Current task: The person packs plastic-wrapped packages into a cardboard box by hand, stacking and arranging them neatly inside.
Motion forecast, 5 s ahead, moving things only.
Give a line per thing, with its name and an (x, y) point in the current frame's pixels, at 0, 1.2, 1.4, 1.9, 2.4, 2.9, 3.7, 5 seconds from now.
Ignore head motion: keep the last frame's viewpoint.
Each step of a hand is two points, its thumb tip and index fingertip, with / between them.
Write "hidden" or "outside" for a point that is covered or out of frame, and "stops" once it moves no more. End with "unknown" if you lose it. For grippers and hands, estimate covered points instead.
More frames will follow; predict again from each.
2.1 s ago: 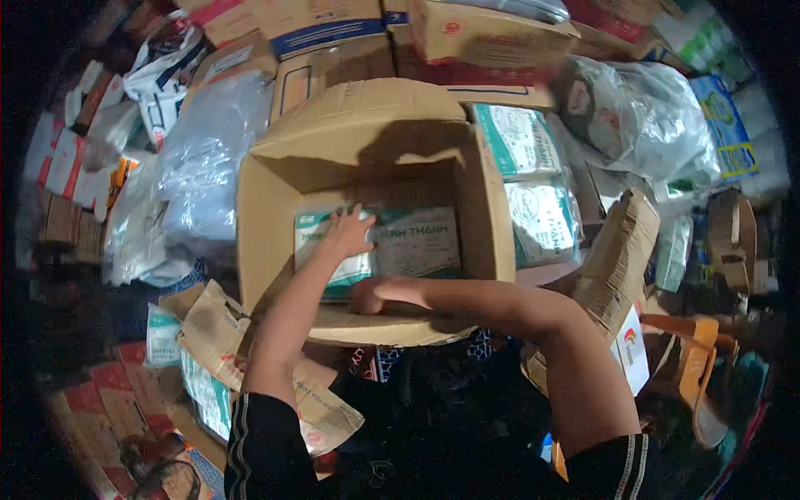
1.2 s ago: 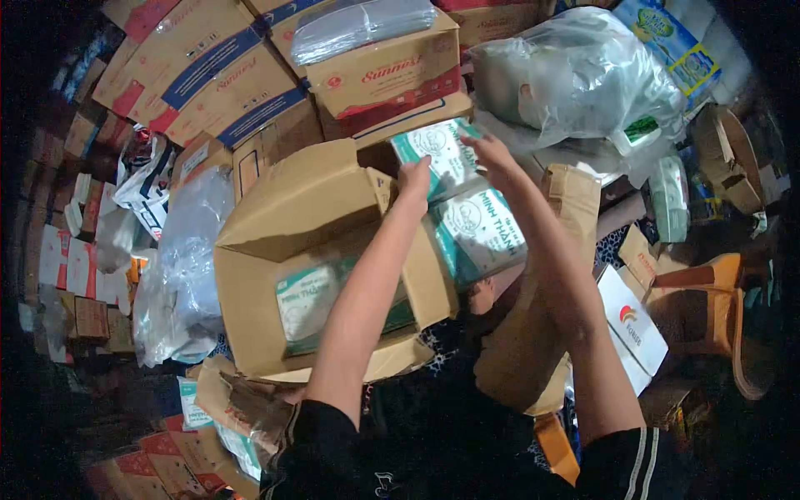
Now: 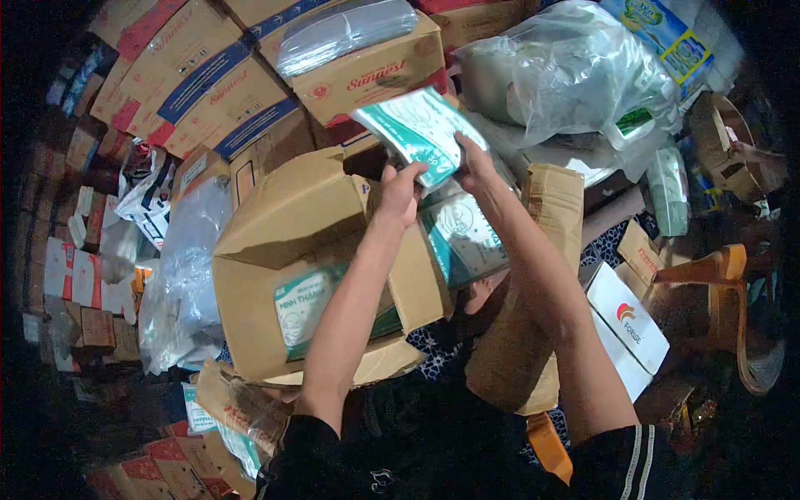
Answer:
teal and white plastic-wrapped package: (420, 135) (325, 268) (331, 275) (368, 293) stops
left hand: (424, 163)/(415, 153) (305, 307)/(306, 293) (309, 315)/(311, 302) (344, 326)/(350, 318) (337, 282)/(329, 274) (371, 277)/(356, 243) (355, 310)/(344, 291) (338, 322)/(337, 311)
right hand: (454, 129)/(442, 133) (336, 260)/(356, 226) (341, 247)/(349, 217) (355, 245)/(349, 221) (353, 246)/(345, 218) (355, 240)/(346, 222) (353, 240)/(348, 223) (471, 245)/(449, 190)

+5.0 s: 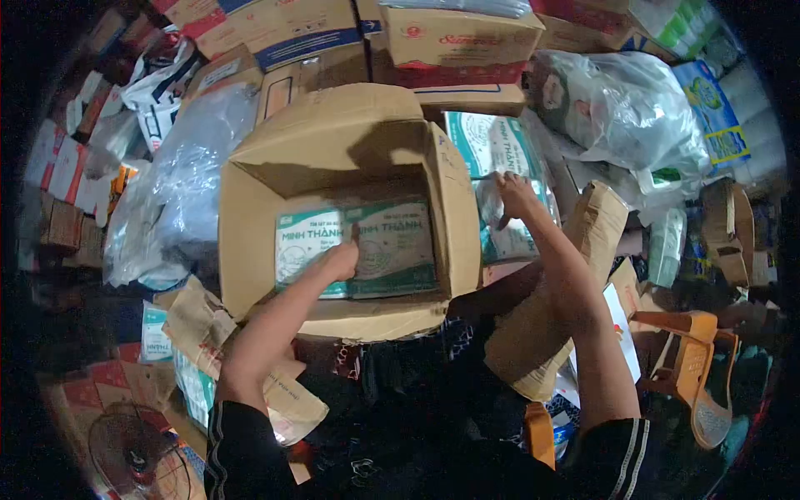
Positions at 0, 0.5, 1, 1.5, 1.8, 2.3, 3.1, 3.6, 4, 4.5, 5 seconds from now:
teal and white plastic-wrapped package: (512, 219) (516, 211) (542, 117) (474, 76) (347, 110) (304, 237) (307, 247) (308, 250) (306, 249) stops
left hand: (346, 269)/(346, 257) (344, 268)/(348, 243) (345, 265)/(352, 244) (423, 166)/(407, 101) (302, 172)/(285, 136) (278, 257)/(272, 247) (283, 293)/(283, 288) (287, 303)/(275, 293) (286, 290)/(272, 283) (233, 304)/(229, 296) (277, 472)/(275, 475)
right hand: (503, 229)/(498, 171) (503, 181)/(505, 178) (568, 125)/(562, 105) (455, 124)/(436, 113) (398, 125)/(461, 63) (321, 229)/(321, 221) (324, 251)/(337, 250) (343, 268)/(346, 263) (325, 277)/(332, 262) (339, 296)/(337, 269) (355, 287)/(349, 258)

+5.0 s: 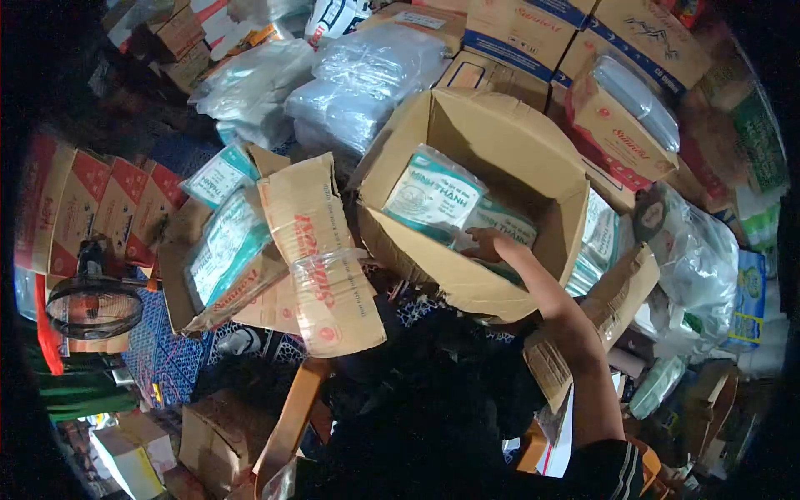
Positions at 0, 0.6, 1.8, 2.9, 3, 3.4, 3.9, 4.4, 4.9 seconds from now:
left hand: (257, 372)/(251, 374) (257, 401)/(240, 402) (251, 422)/(235, 433) (242, 403)/(227, 412) (240, 389)/(225, 396) (233, 357)/(222, 361) (252, 234)/(246, 228) (592, 216)/(572, 199) (618, 227)/(611, 224)
right hand: (464, 255)/(467, 232) (497, 243)/(489, 235) (501, 267)/(500, 253) (496, 272)/(495, 260) (493, 267)/(493, 255) (548, 204)/(545, 196) (635, 230)/(630, 235) (598, 252)/(596, 262) (612, 247)/(606, 265)

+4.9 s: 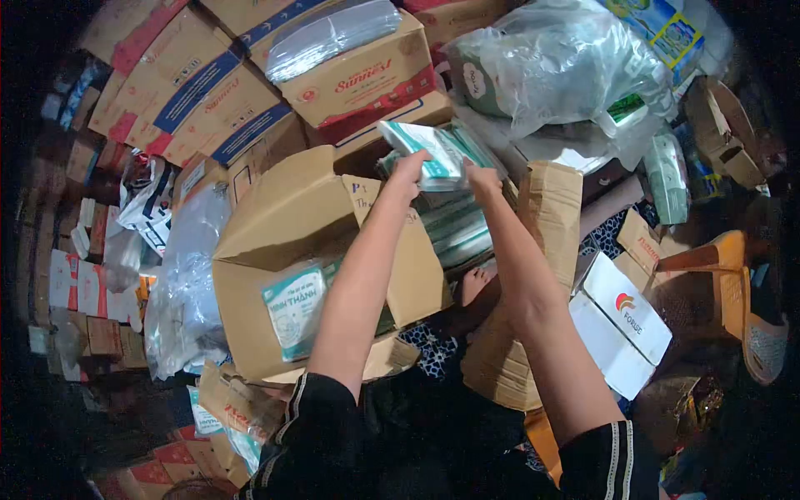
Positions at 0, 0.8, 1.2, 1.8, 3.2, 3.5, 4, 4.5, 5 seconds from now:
teal and white plastic-wrapped package: (428, 152) (307, 274) (334, 286) (348, 297) (348, 297) (348, 298) (351, 283) stops
left hand: (429, 154)/(426, 156) (265, 266)/(257, 257) (307, 276)/(299, 266) (328, 285)/(317, 274) (357, 291)/(335, 254) (356, 288)/(345, 252) (312, 253)/(309, 252) (308, 268)/(305, 265) (312, 230)/(309, 232)
right hand: (464, 162)/(483, 176) (305, 225)/(323, 189) (325, 253)/(316, 203) (344, 275)/(313, 242) (350, 244)/(334, 196) (352, 241)/(332, 194) (353, 239)/(333, 194) (349, 236)/(340, 192) (345, 230)/(342, 179)

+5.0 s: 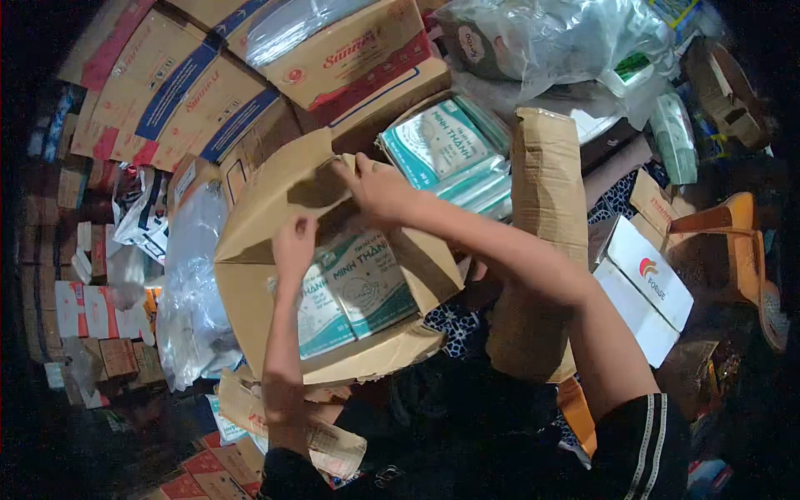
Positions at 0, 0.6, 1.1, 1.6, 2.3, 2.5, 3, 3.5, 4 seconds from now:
teal and white plastic-wrapped package: (439, 145) (438, 139) (432, 146) (432, 146) (432, 113) (408, 82) (326, 128) (295, 303) (298, 318)
left hand: (314, 218)/(312, 221) (423, 148)/(417, 152) (421, 168)/(414, 176) (433, 164)/(419, 161) (439, 114)/(436, 117) (412, 95)/(406, 91) (252, 185)/(258, 165) (270, 328)/(265, 320) (305, 331)/(278, 301)
right hand: (352, 214)/(342, 159) (463, 52)/(468, 68) (455, 50)/(447, 62) (452, 48)/(442, 58) (457, 50)/(454, 57) (467, 55)/(468, 65) (372, 82)/(362, 89) (312, 291)/(310, 279) (370, 317)/(359, 315)

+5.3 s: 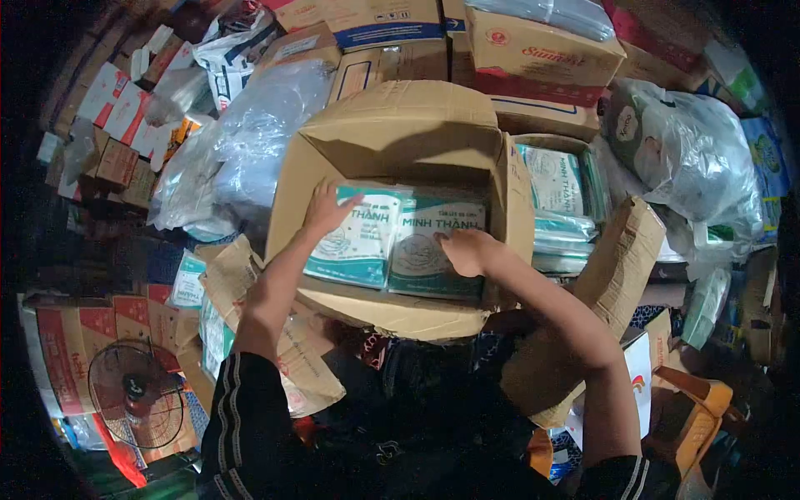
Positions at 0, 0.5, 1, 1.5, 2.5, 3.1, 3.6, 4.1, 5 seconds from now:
teal and white plastic-wrapped package: (550, 181) (550, 181) (550, 181) (550, 181) (561, 187) (597, 164) (565, 99) (429, 209) (439, 239)
left hand: (366, 210)/(348, 177) (370, 208)/(356, 180) (389, 233)/(396, 199) (521, 141)/(523, 125) (543, 188)/(547, 141) (586, 153)/(579, 127) (517, 64)/(507, 58) (381, 189)/(390, 191) (416, 215)/(405, 185)
right hand: (456, 259)/(438, 233) (452, 258)/(436, 237) (450, 261)/(433, 229) (506, 144)/(518, 143) (543, 134)/(544, 149) (588, 120)/(601, 119) (596, 108)/(591, 110) (460, 212)/(480, 161) (455, 279)/(454, 276)

